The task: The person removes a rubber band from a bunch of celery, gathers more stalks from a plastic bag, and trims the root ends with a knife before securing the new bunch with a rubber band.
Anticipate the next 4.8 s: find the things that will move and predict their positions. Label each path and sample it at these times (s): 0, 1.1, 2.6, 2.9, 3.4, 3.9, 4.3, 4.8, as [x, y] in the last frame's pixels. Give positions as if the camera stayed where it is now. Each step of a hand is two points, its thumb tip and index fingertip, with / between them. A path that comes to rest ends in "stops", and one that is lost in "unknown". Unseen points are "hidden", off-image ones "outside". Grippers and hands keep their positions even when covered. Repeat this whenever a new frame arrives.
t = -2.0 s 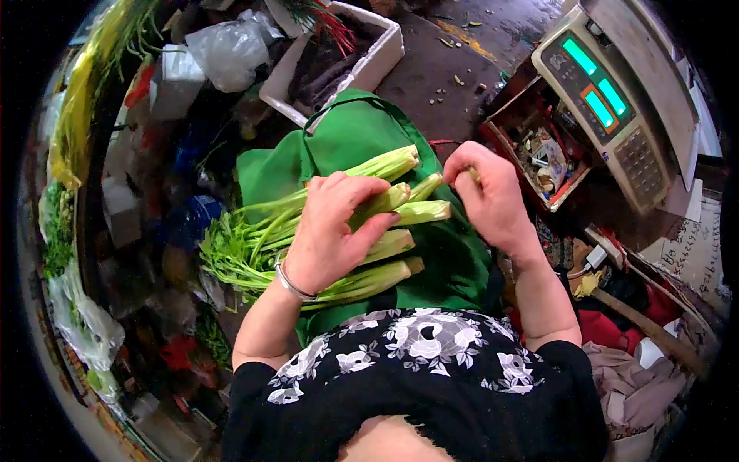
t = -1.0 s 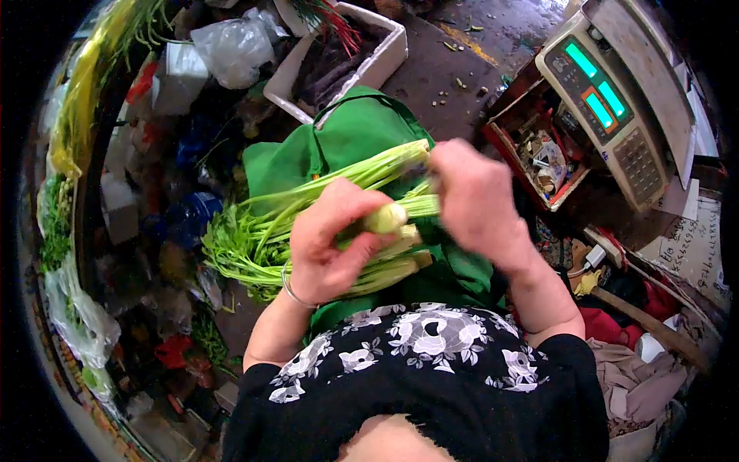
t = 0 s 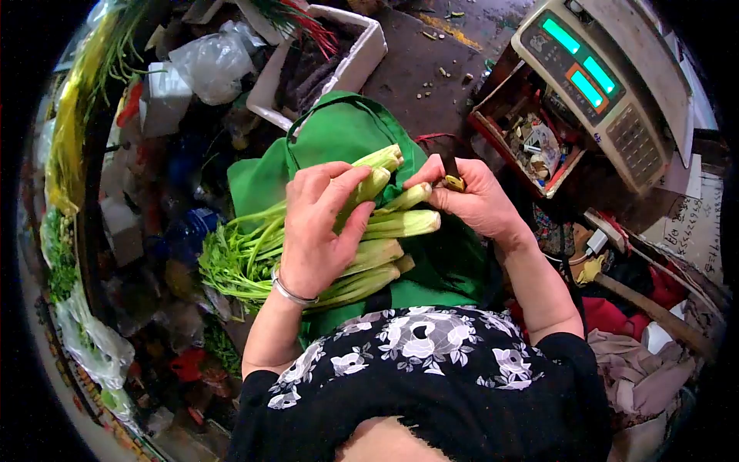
bunch of celery: [286, 231] [293, 245] [262, 250] [250, 257] [271, 257] [283, 258] [277, 270] [217, 249]
left hand: [362, 207]/[366, 169] [299, 259]/[289, 234] [313, 260]/[294, 236] [311, 249]/[301, 226] [284, 268]/[253, 234] [351, 309]/[350, 270] [333, 319]/[319, 287] [282, 268]/[267, 231]
right hand: [421, 193]/[411, 189] [420, 181]/[410, 167] [375, 203]/[337, 146] [343, 243]/[273, 224] [356, 192]/[333, 177] [364, 249]/[352, 221] [357, 255]/[348, 224] [297, 231]/[312, 230]

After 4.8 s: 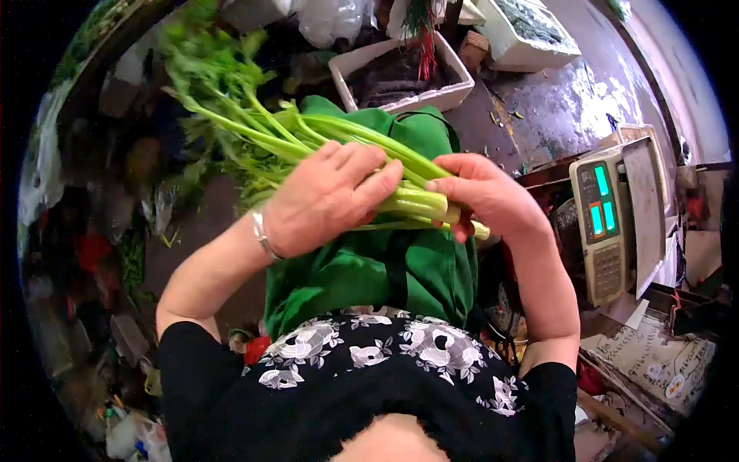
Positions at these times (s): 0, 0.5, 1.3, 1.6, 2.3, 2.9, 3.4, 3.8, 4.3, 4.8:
bunch of celery: [318, 144] [316, 164] [311, 152] [333, 161] [262, 138] [219, 163] [313, 158] [340, 170] [338, 167] [293, 164]
celery stalk: hidden hidden hidden hidden hidden hidden hidden hidden [393, 167] [376, 162]
celery stalk: hidden hidden hidden hidden [394, 190] [363, 189] [369, 138] [371, 158] hidden hidden
left hand: [364, 206]/[399, 166] [402, 223]/[452, 216] [390, 230]/[413, 174] [386, 267]/[390, 232] [336, 183]/[340, 140] [258, 201]/[263, 171] [355, 197]/[364, 165] [377, 196]/[389, 165] [362, 199]/[377, 157] [312, 197]/[335, 143]
right hand: [428, 185]/[422, 193] [427, 199]/[412, 191] [425, 222]/[408, 204] [443, 221]/[403, 202] [452, 187]/[444, 160] [455, 197]/[460, 181] [422, 170]/[397, 181] [400, 185]/[382, 186] [406, 196]/[405, 192] [445, 184]/[444, 163]

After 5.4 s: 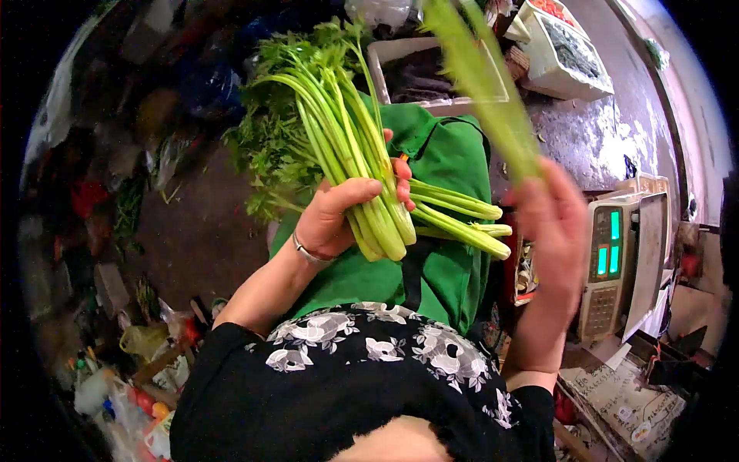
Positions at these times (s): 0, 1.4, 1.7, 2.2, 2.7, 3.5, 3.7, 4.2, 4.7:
bunch of celery: [346, 139] [311, 137] [290, 132] [342, 135] [368, 159] [369, 161] [374, 159] [317, 133] [308, 126]
celery stalk: [433, 219] [433, 219] [433, 219] [433, 219] [433, 219] [433, 219] [433, 219] [404, 194] [457, 147]
celery stalk: [433, 194] [400, 185] [406, 155] [551, 83] [415, 138] hidden hidden hidden hidden
left hand: [376, 184]/[391, 134] [318, 181]/[356, 121] [283, 176]/[332, 110] [361, 178]/[385, 130] [395, 198]/[416, 174] [388, 200]/[413, 156] [392, 204]/[405, 162] [306, 185]/[357, 104] [308, 179]/[348, 106]
right hand: [527, 179]/[519, 160] [474, 216]/[475, 195] [501, 209]/[500, 190] [581, 164]/[557, 148] [441, 181]/[432, 154] [412, 235]/[410, 193] [415, 239]/[415, 195] [469, 238]/[472, 217] [510, 221]/[496, 214]

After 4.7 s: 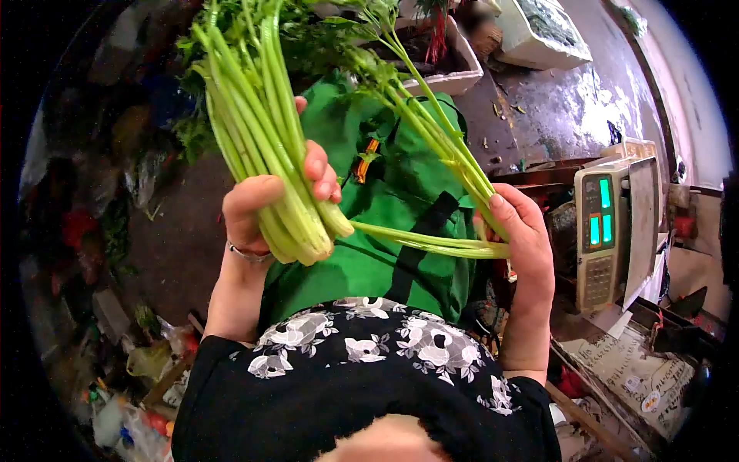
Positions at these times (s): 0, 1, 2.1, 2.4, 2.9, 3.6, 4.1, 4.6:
bunch of celery: [260, 127] [341, 140] [337, 142] [319, 148] [236, 131] [340, 141] [339, 153] [342, 155]
thin celery stalk: [398, 237] [398, 237] [398, 237] [400, 243] [481, 98] [438, 130] [375, 148] [419, 138]
celery stalk: [427, 127] [359, 137] hidden hidden hidden hidden hidden hidden
left hand: [264, 184]/[302, 99] [360, 182]/[378, 160] [351, 182]/[377, 148] [304, 169]/[361, 130] [188, 188]/[287, 79] [346, 181]/[384, 162] [334, 179]/[368, 152] [344, 188]/[389, 160]
right hand: [492, 199]/[476, 193] [391, 202]/[379, 167] [432, 222]/[430, 196] [440, 260]/[439, 238] [536, 191]/[520, 182] [451, 160]/[433, 147] [379, 187]/[382, 160] [441, 156]/[419, 136]

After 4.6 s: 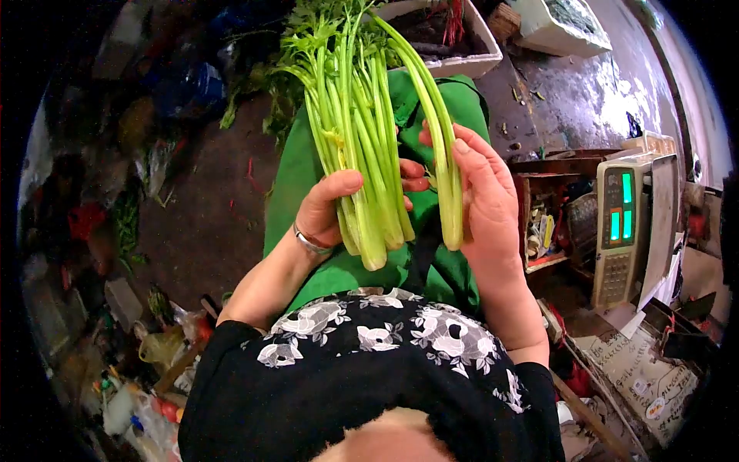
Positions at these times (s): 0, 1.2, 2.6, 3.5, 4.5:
bunch of celery: [356, 139] [354, 123] [329, 172] [414, 175] [400, 135]
left hand: [358, 175]/[407, 145] [382, 187]/[398, 157] [395, 178]/[457, 139] [378, 191]/[445, 132] [402, 168]/[422, 111]
right hand: [463, 142]/[439, 120] [383, 142]/[374, 131] [426, 216]/[419, 176] [525, 191]/[498, 150] [540, 186]/[534, 123]

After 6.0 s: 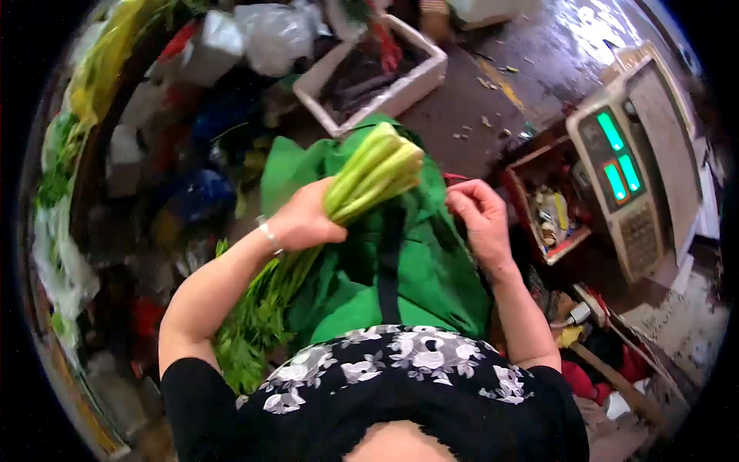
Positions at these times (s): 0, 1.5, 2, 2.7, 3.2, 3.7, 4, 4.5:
bunch of celery: [329, 219] [342, 211] [345, 208] stops
small yellow-handled knife: hidden [482, 185] [466, 154] [423, 186] [427, 178] [443, 166] [490, 138] [441, 162]
right hand: [452, 196]/[448, 190] [474, 195]/[479, 174] [469, 164]/[474, 148] [429, 199]/[434, 179] [430, 196]/[434, 176] [444, 179]/[450, 161] [492, 150]/[495, 142] [444, 176]/[449, 158]

